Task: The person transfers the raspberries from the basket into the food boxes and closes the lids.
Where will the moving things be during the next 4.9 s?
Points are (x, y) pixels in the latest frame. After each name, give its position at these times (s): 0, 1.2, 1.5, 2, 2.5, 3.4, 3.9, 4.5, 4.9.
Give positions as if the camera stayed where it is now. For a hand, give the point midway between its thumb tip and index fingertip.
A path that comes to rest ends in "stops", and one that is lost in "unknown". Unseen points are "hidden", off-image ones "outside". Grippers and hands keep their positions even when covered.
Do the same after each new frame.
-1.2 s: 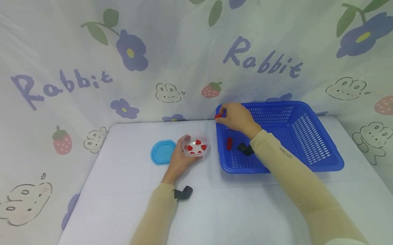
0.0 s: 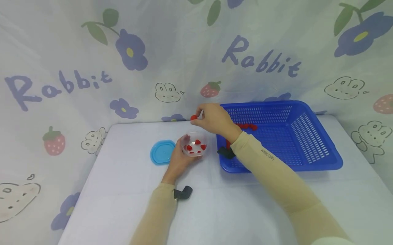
red raspberry: (194, 118) (187, 135) (188, 137) (193, 144) stops
right hand: (187, 121) (182, 137) (183, 139) (181, 135) (182, 128) (213, 116) (231, 113) (241, 115) (245, 121)

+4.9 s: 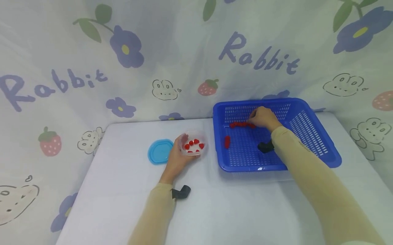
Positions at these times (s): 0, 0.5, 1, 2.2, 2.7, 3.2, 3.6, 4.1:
red raspberry: (250, 125) (250, 125) (249, 124) (246, 124) (244, 120) (240, 113) (236, 110) (228, 111)
right hand: (244, 120) (245, 124) (244, 127) (243, 126) (241, 119) (237, 113) (232, 111) (223, 114)

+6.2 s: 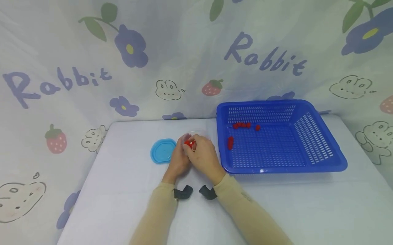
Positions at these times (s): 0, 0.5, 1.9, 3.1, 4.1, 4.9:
red raspberry: (189, 144) (190, 144) (196, 148) hidden (197, 150) (197, 150)
right hand: (180, 144) (185, 141) (187, 141) (179, 144) (206, 130) (230, 115)

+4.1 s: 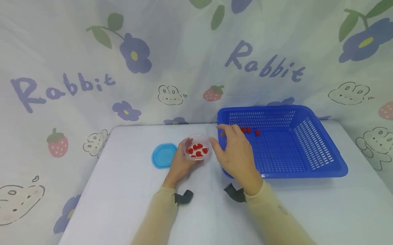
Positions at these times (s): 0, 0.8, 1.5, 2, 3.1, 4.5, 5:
right hand: (207, 134) (230, 120) (245, 113) (250, 115) (251, 130) (253, 135) (253, 131)

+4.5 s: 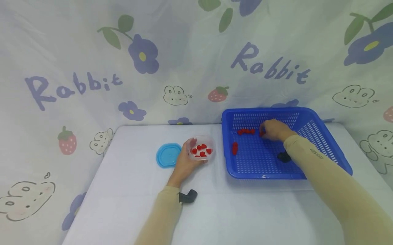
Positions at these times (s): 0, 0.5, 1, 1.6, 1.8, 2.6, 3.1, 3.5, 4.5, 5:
red raspberry: (262, 133) (262, 129) (260, 124) (252, 121) (248, 121) (229, 124) (217, 131) (210, 137) (208, 146) (209, 151)
right hand: (257, 136) (257, 132) (254, 127) (245, 124) (242, 123) (221, 128) (210, 134) (204, 141) (200, 144) (204, 140)

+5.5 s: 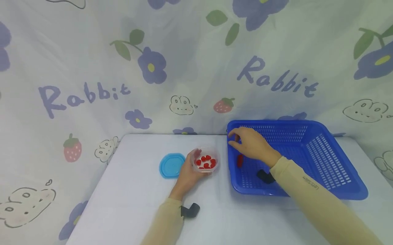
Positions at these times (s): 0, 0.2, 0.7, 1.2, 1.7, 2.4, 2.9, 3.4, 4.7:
right hand: (223, 141) (228, 139) (234, 137) (240, 136) (245, 140) (253, 145) (255, 146) (255, 146) (252, 144)

